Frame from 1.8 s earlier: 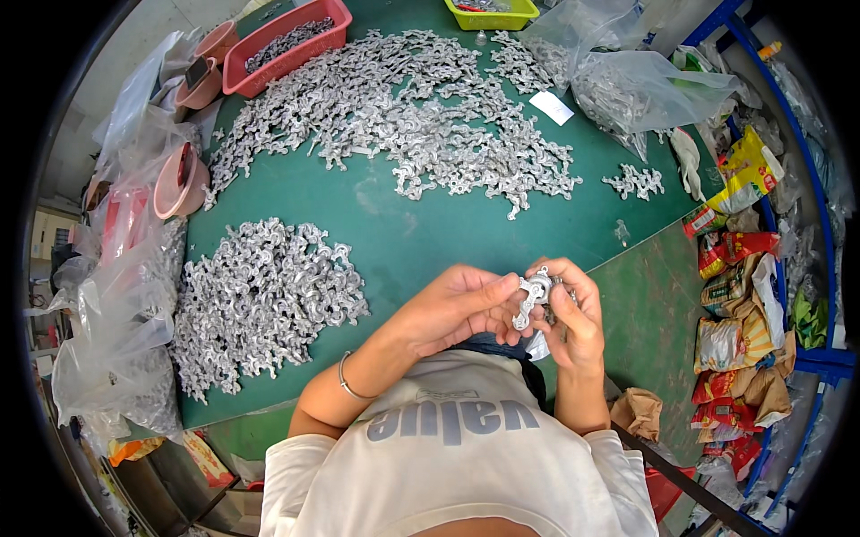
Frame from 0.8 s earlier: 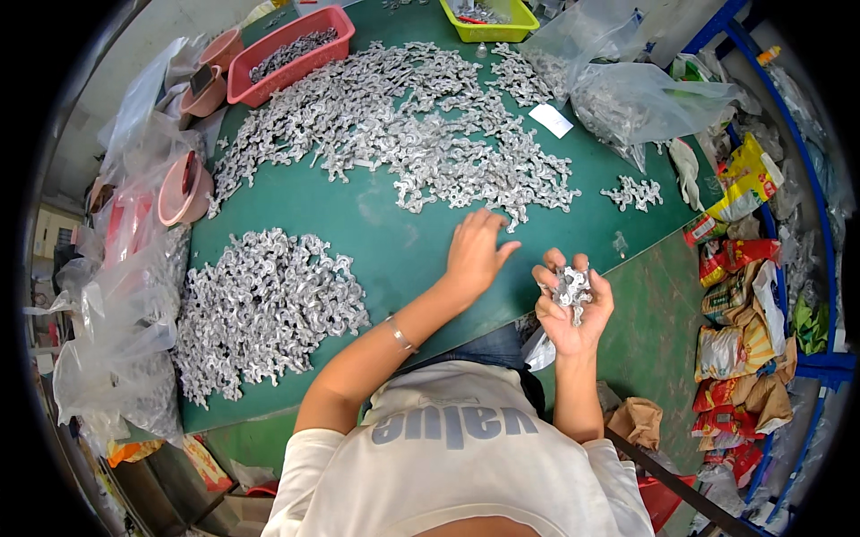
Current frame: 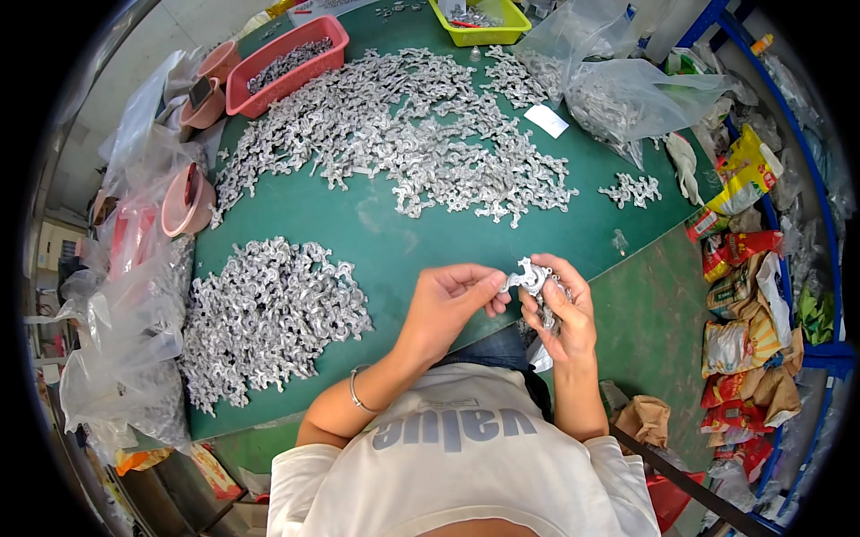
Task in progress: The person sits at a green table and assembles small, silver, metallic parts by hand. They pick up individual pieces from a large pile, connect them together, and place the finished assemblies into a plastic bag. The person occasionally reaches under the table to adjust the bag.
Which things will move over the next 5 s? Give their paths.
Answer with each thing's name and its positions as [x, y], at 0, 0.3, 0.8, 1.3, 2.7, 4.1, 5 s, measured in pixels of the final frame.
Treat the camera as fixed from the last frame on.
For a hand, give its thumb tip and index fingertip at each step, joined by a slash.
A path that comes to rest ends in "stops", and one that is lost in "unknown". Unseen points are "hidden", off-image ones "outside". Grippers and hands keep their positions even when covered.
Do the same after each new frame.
handful of silver metal parts: [550, 303] [549, 320] [547, 328] [545, 326] [550, 338] [553, 334] [565, 333]
silver metal part: [528, 278] [534, 298] [529, 306] [526, 297] [532, 317] [539, 310] [548, 307]
left hand: [496, 276]/[504, 283] [509, 304]/[514, 295] [498, 305]/[515, 305] [491, 300]/[511, 302] [506, 346]/[502, 314] [520, 340]/[514, 291] [518, 332]/[519, 291]
right hand: [548, 283]/[532, 259] [556, 291]/[542, 280] [561, 285]/[543, 289] [563, 276]/[526, 270] [570, 295]/[548, 298] [576, 296]/[552, 292] [581, 308]/[557, 284]

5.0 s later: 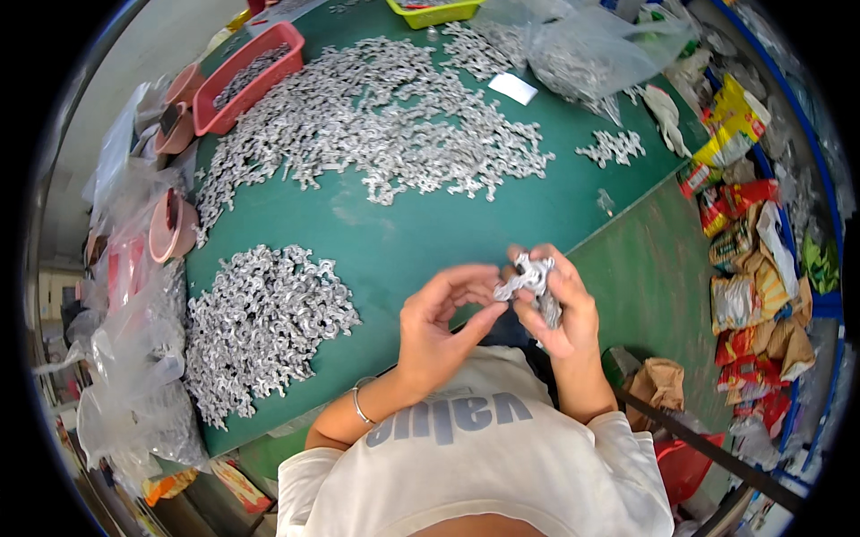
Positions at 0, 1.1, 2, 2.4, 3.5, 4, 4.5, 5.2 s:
left hand: [497, 308]/[491, 265] [450, 295]/[447, 269] [609, 239]/[639, 217] [601, 232]/[638, 203] [619, 228]/[651, 196] [623, 234]/[654, 202] [603, 216]/[634, 189] [608, 222]/[632, 178]
right hand: [560, 275]/[532, 253] [538, 310]/[535, 304] [539, 338]/[549, 342] [526, 317]/[539, 322] [548, 406]/[544, 417] [521, 420]/[520, 430] [523, 387]/[523, 392] [529, 374]/[529, 385]

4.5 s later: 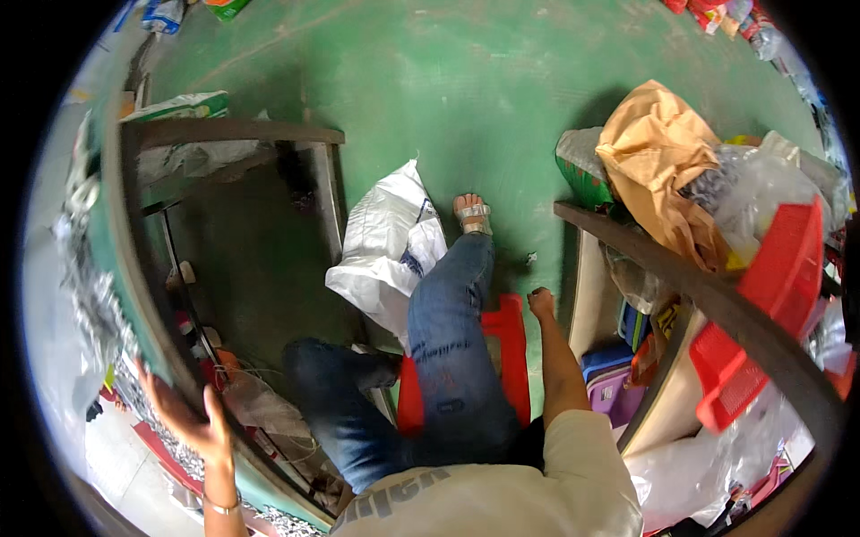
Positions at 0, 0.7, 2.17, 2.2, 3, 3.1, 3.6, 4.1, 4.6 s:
white woven sack: [387, 248] [387, 248] [399, 264] [401, 263] [414, 248] [407, 248] [400, 243] [396, 245] [388, 311]
left hand: [200, 384]/[145, 371] [201, 397]/[135, 392] [374, 330]/[368, 330] [380, 326]/[377, 329] [372, 286]/[373, 288] [360, 287]/[362, 289] [352, 279]/[353, 275] [364, 282]/[341, 280] [350, 487]/[326, 463]
right hand: [526, 295]/[534, 295] [526, 260]/[539, 266] [394, 288]/[395, 274] [392, 284]/[394, 268] [421, 234]/[434, 237] [423, 215]/[435, 220] [402, 209]/[416, 215] [396, 220]/[413, 223] [345, 260]/[347, 230]

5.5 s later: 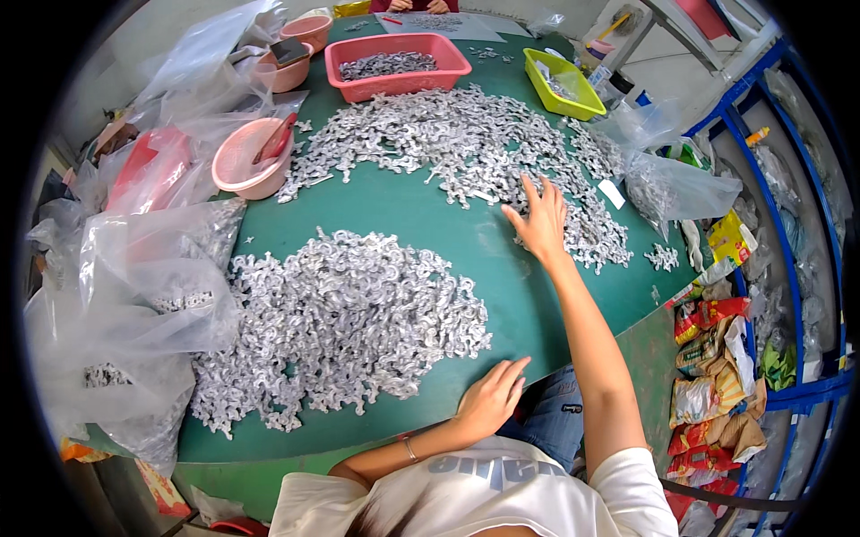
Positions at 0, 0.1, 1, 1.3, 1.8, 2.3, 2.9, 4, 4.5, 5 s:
small heap of silver metal parts: [535, 204] [531, 202] [566, 280] [573, 276] stops
silver metal part: hidden hidden hidden hidden [593, 318] [605, 321] [608, 330] hidden hidden hidden
silver metal part: hidden hidden hidden hidden [523, 264] [523, 264] [523, 264] [523, 264] [557, 304] [570, 314]
left hand: [520, 382]/[526, 361] [521, 382]/[527, 362] [497, 369]/[502, 352] [534, 345]/[536, 321] [587, 329]/[585, 295] [596, 333]/[599, 307] [597, 340]/[601, 314] [446, 318]/[453, 283] [558, 313]/[559, 283] [571, 321]/[576, 297]
right hand: [507, 211]/[526, 177] [504, 204]/[522, 169] [567, 292]/[560, 276] [585, 275]/[588, 255] [593, 337]/[596, 297] [607, 334]/[611, 316] [607, 347]/[613, 327] [519, 277]/[524, 265] [577, 311]/[566, 311] [590, 326]/[588, 317]

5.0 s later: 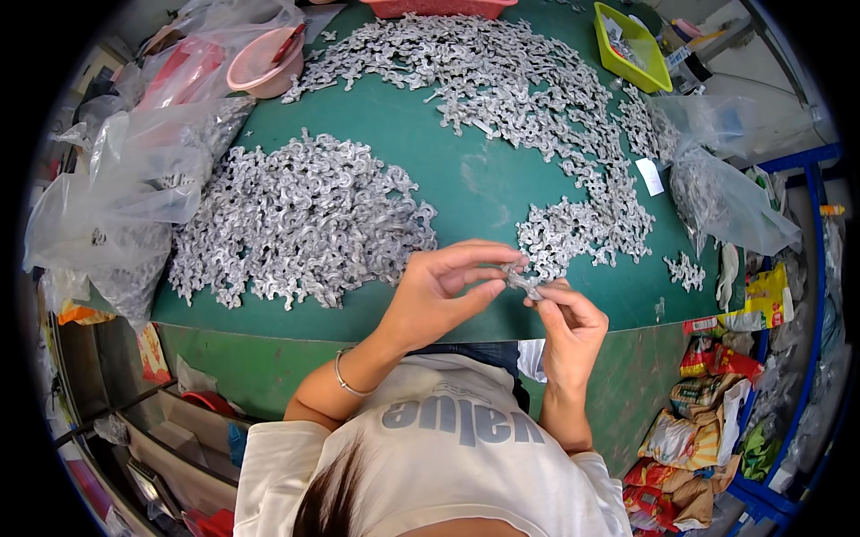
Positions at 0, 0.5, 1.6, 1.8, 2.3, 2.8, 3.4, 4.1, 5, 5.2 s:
silver metal part: [521, 281] [528, 289] [531, 293] [529, 295] [530, 295] [546, 285] [530, 303] [528, 295] hidden hidden
left hand: [500, 286]/[515, 259] [503, 292]/[516, 261] [501, 283]/[510, 274] [504, 280]/[512, 277] [503, 281]/[510, 281] [514, 274]/[527, 264] [507, 287]/[514, 273] [502, 275]/[515, 277] [552, 139]/[549, 131] [518, 280]/[528, 260]
right hand: [534, 303]/[536, 292] [536, 313]/[550, 301] [550, 309]/[555, 297] [553, 309]/[557, 295] [558, 307]/[558, 296] [567, 298]/[576, 283] [549, 322]/[560, 300] [556, 307]/[533, 321] [552, 291]/[550, 280] [575, 289]/[582, 280]

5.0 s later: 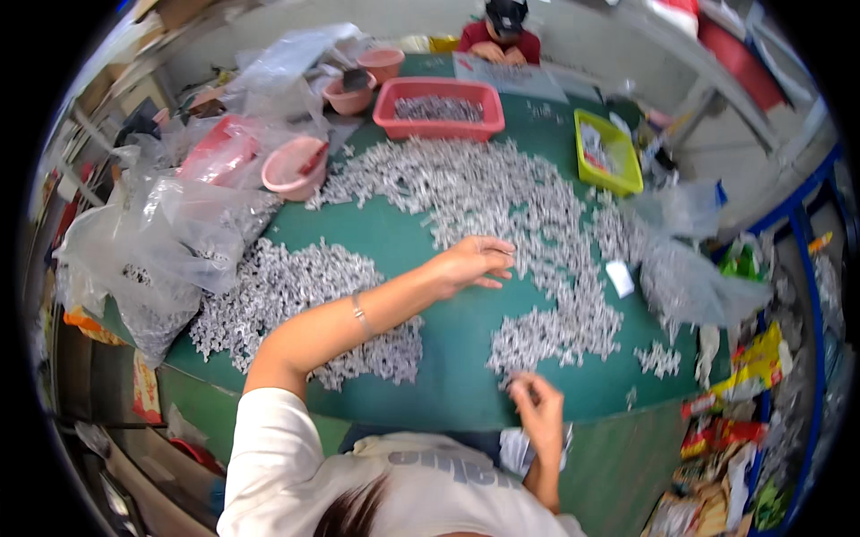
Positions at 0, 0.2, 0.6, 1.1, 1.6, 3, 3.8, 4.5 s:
silver metal part: hidden hidden [529, 360] [514, 392] [516, 407] [531, 411] [538, 398] [553, 421]
silver metal part: hidden hidden hidden hidden hidden hidden [513, 381] [525, 404]
left hand: [511, 261]/[513, 251] [480, 378]/[491, 361] [470, 416]/[481, 401] [500, 397]/[512, 370] [494, 396]/[497, 398] [500, 416]/[503, 393] [497, 383]/[499, 369] [501, 399]/[508, 391]
right hand: [516, 387]/[515, 378] [539, 384]/[545, 376] [522, 362]/[532, 351] [509, 406]/[531, 378] [532, 409]/[522, 405] [562, 394]/[545, 404] [527, 387]/[525, 374] [537, 412]/[539, 397]

